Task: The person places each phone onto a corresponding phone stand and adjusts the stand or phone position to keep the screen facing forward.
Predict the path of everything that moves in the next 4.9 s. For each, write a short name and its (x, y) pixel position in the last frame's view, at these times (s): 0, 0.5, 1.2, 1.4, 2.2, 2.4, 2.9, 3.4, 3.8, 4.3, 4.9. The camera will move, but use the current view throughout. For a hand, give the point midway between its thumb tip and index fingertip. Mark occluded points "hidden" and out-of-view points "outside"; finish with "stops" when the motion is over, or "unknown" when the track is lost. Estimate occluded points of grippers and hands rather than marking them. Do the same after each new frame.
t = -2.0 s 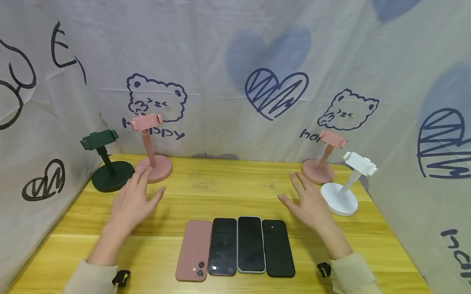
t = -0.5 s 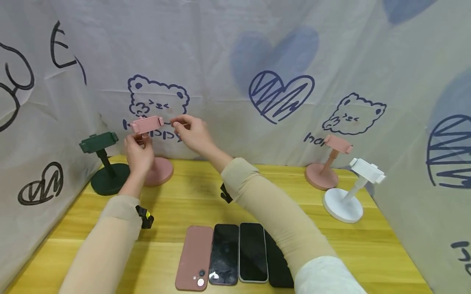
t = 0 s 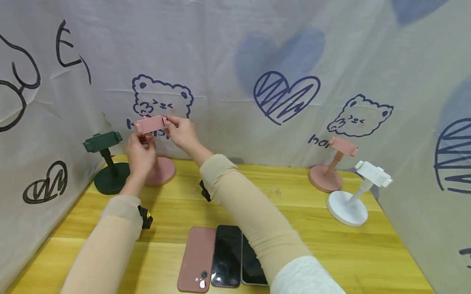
pink phone stand: (151, 143) (163, 145) (209, 156) (220, 160) (228, 162) stops
left hand: (152, 137) (164, 136) (209, 144) (219, 146) (228, 148) (227, 149) (226, 148) (226, 149) (227, 150) (225, 152) (212, 178)
right hand: (167, 119) (175, 123) (220, 133) (231, 136) (239, 136) stops

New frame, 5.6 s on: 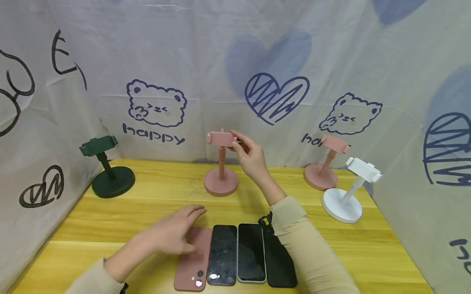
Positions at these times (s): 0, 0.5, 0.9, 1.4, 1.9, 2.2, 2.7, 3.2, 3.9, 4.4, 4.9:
pink smartphone: (194, 259) (195, 258) (195, 258) (194, 261) (192, 263) (192, 267) (202, 253) (216, 215) (222, 179) (229, 176) (229, 175)
left hand: (205, 225) (204, 246) (204, 245) (205, 239) (203, 230) (202, 232) (206, 213) (207, 183) (201, 161) (207, 161) (212, 162)
right hand: (231, 138) (231, 138) (230, 138) (230, 138) (231, 138) (231, 138) (233, 138) (238, 150) (233, 176) (240, 174) (241, 174)

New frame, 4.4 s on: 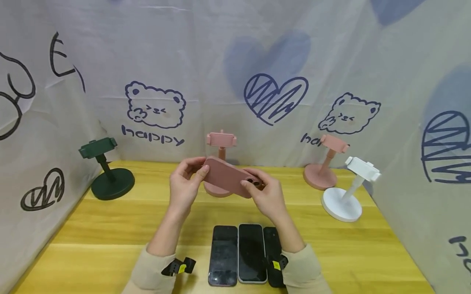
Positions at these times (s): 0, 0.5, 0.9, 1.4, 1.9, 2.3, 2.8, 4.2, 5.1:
pink smartphone: (229, 177) (229, 176) (228, 182) (232, 177) (232, 169) (236, 168) (239, 171) (240, 174) (250, 139)
left hand: (207, 162) (211, 163) (220, 178) (220, 174) (217, 166) (222, 167) (223, 169) (207, 139) (207, 139)
right hand: (240, 174) (241, 175) (239, 178) (241, 174) (256, 161) (242, 169) (243, 172) (244, 173) (253, 143)

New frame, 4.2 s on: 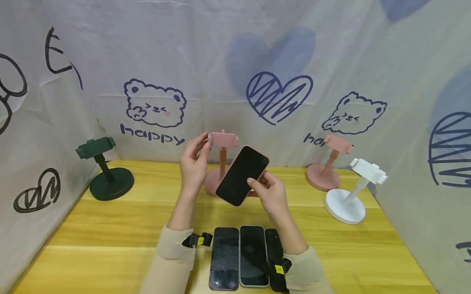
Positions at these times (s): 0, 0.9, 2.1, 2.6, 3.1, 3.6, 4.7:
pink smartphone: (242, 176) (253, 140) (235, 114) (234, 115) (233, 116) (233, 115) (226, 119)
right hand: (246, 174) (255, 143) (237, 117) (233, 115) (232, 117) (232, 114) (225, 117)

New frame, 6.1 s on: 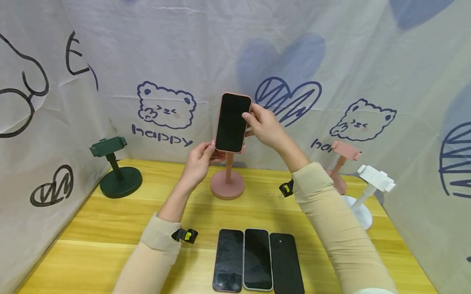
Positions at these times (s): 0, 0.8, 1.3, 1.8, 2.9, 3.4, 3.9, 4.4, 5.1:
pink smartphone: (233, 123) (231, 125) (231, 126) (231, 127) (230, 130) (230, 133) (230, 133) (230, 135) (231, 142)
right hand: (239, 115) (236, 116) (236, 118) (237, 119) (236, 123) (236, 125) (236, 126) (237, 127) (237, 135)

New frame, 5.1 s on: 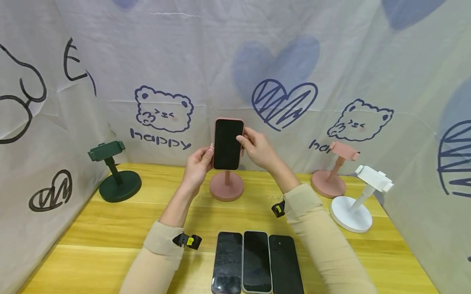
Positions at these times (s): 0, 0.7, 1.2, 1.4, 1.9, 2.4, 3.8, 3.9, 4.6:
dark green phone stand: (114, 171) (114, 171) (114, 171) (114, 171) (114, 171) (113, 168) (182, 177) stops
left hand: (214, 149) (213, 148) (196, 150) (172, 155) (111, 167) (112, 159) (181, 161) stops
right hand: (234, 137) (237, 137) (237, 145) (237, 145) (237, 146) (237, 146) (237, 145) (237, 145) (229, 134)

